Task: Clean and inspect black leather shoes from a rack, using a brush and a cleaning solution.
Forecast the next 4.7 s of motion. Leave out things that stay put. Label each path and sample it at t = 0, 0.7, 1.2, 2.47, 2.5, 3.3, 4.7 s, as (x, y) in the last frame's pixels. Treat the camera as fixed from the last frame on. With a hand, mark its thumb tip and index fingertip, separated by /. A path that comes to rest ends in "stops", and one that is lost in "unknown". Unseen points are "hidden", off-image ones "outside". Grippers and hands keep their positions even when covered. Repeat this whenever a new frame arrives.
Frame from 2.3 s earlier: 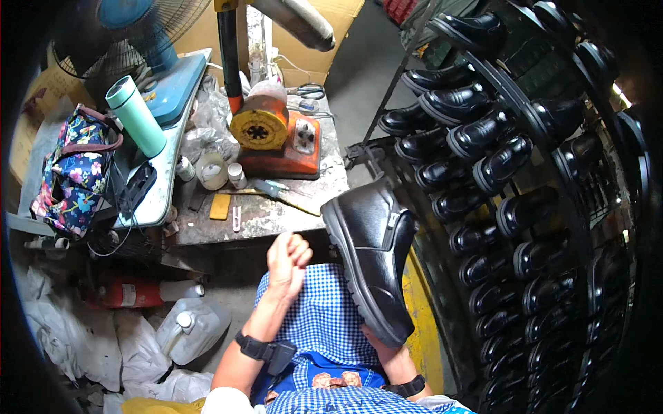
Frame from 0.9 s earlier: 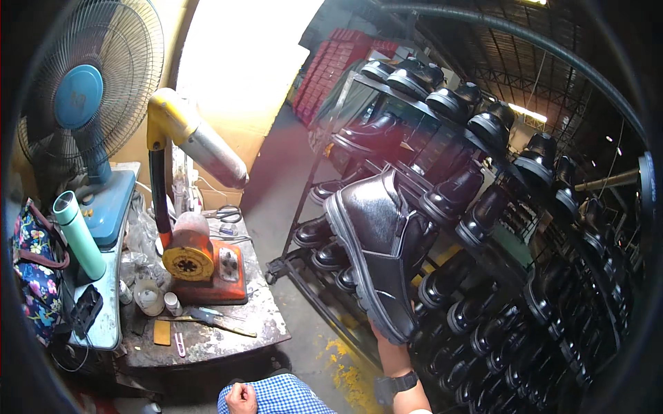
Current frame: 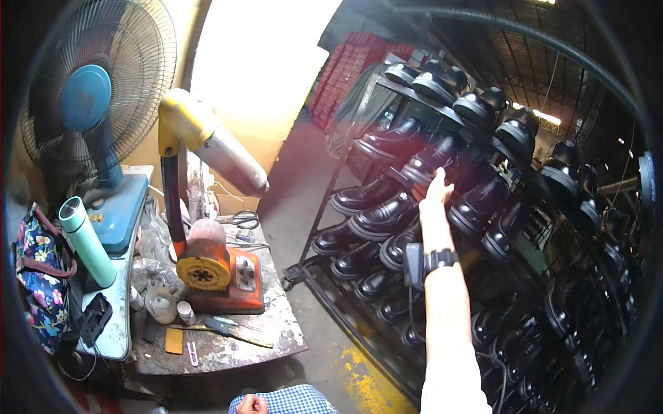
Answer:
black leather shoe: (392, 142) (392, 142) (371, 150) (327, 370) (327, 370) (333, 371) (351, 338)
left hand: (262, 402)/(257, 401) (268, 401)/(261, 396) (264, 396)/(262, 400) (323, 385)/(319, 385) (326, 385)/(321, 385) (330, 372)/(325, 385) (269, 374)/(271, 363)
right hand: (442, 165)/(450, 180) (392, 144)/(383, 161) (375, 171)/(368, 169) (344, 412)/(354, 400) (346, 411)/(355, 400) (362, 404)/(358, 399) (405, 386)/(390, 367)

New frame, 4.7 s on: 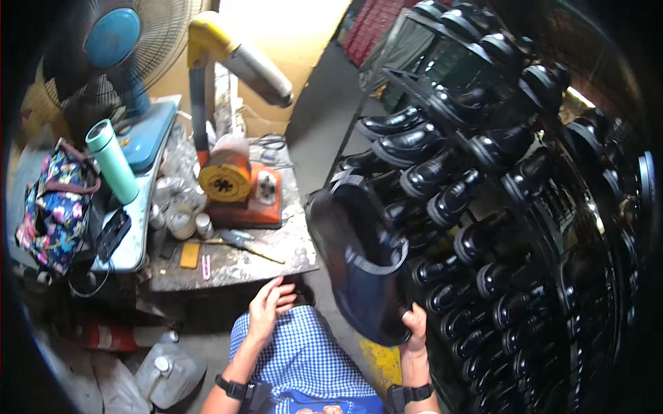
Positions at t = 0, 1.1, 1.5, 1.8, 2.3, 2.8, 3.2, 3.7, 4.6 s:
black leather shoe: (360, 259) (421, 76) stops
left hand: (276, 288)/(280, 279) (273, 311)/(276, 306) (273, 314)/(276, 312) (275, 315)/(278, 313) (281, 314)/(284, 313) (281, 318)/(284, 314) stops
right hand: (406, 319)/(394, 298) (390, 106)/(410, 101) (377, 238)/(374, 235) (386, 262)/(383, 259) (373, 196)/(380, 180) (389, 167)/(385, 143) (393, 176)/(390, 149) (394, 175)/(390, 150) (375, 184)/(387, 163)

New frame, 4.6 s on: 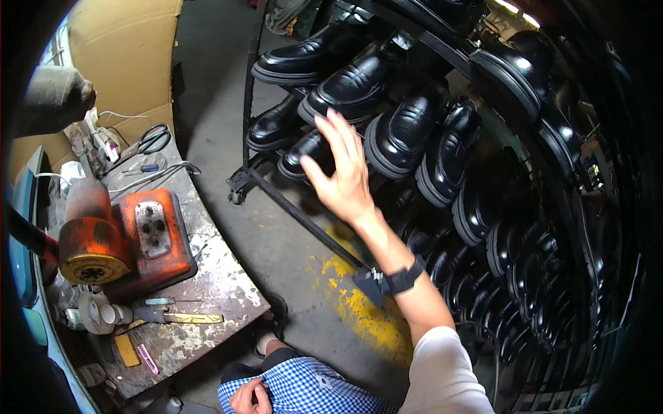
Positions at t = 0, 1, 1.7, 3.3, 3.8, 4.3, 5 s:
black leather shoe: (448, 153) (448, 153) (450, 238) (155, 163) (218, 213) (153, 173) (165, 182)
right hand: (309, 161)/(322, 120) (456, 182)/(415, 187) (423, 291)/(427, 269) (198, 182)/(214, 180) (308, 236)/(280, 231) (239, 183)/(210, 199) (257, 209)/(217, 219)

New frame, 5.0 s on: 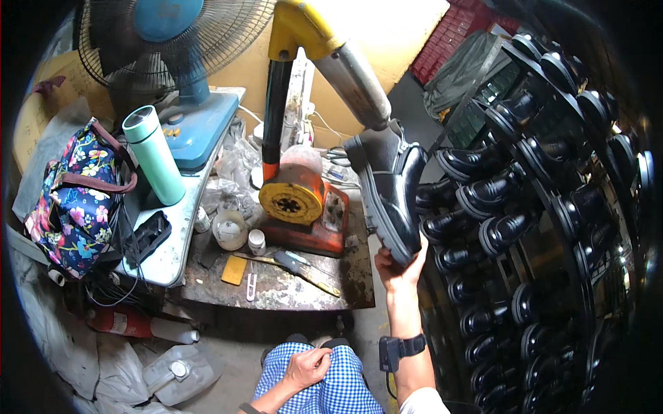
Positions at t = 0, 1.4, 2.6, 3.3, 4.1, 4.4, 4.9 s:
black leather shoe: (388, 191) (281, 345) (310, 347) (311, 345) (237, 346) (244, 351) (287, 361)
brush with worn yellow handle: (306, 273) (322, 266) (327, 366) (325, 377) (298, 254) (289, 264) (289, 264)
left hand: (328, 355)/(330, 351) (277, 406)/(241, 370) (295, 404)/(265, 364) (295, 403)/(264, 364) (234, 399)/(202, 370) (242, 404)/(209, 374) outside/(250, 375)
right hand: (421, 234)/(395, 228) (341, 286)/(345, 278) (359, 369)/(354, 357) (361, 369)/(354, 358) (311, 270)/(315, 263) (294, 290)/(299, 272) (321, 382)/(332, 353)

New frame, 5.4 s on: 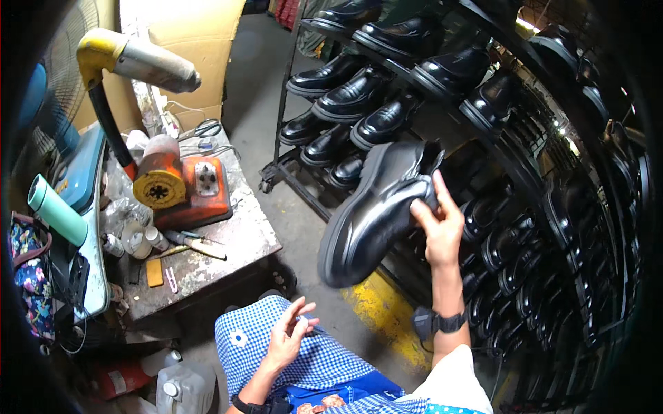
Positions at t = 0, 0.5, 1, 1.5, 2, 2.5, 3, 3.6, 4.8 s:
black leather shoe: (378, 212) (416, 147) stops
black leather shoe: (482, 212) (482, 212) (482, 212) (452, 174) (448, 182) (442, 182) (442, 183) (412, 230) (237, 109)
left hand: (307, 323)/(301, 299) (317, 327)/(321, 322) (311, 330)/(316, 326) (313, 332)/(317, 327) (313, 331)/(319, 327) (316, 330)/(320, 326) (319, 330)/(323, 325) (331, 331)/(332, 325) (316, 340)/(317, 332)
right hand: (413, 204)/(434, 175) (439, 119)/(448, 116) (448, 214)/(456, 211) (445, 192)/(436, 197) (442, 207)/(448, 207) (453, 246)/(458, 245) (444, 223)/(427, 219) (391, 285)/(407, 271) (248, 137)/(276, 128)

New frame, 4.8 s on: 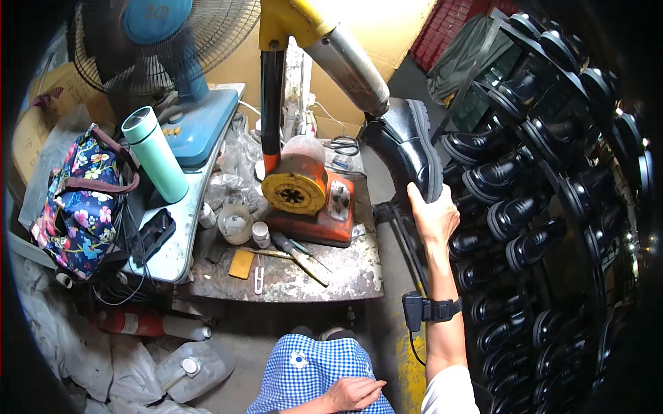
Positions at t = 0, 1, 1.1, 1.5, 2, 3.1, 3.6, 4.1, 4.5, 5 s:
black leather shoe: (404, 150) (536, 322) (536, 311) (546, 285) stops
black leather shoe: (557, 326) (557, 326) (557, 326) (557, 326) (555, 334) (411, 241) (381, 182) (375, 169) (376, 184) (397, 227)
right hand: (412, 186)/(436, 186) (512, 355)/(525, 354) (523, 339)/(531, 338) (534, 331)/(537, 331) (547, 345)/(539, 341) (424, 292)/(409, 282) (404, 227)/(388, 222) (400, 206)/(379, 202) (405, 228)/(383, 222) (403, 282)/(423, 260)

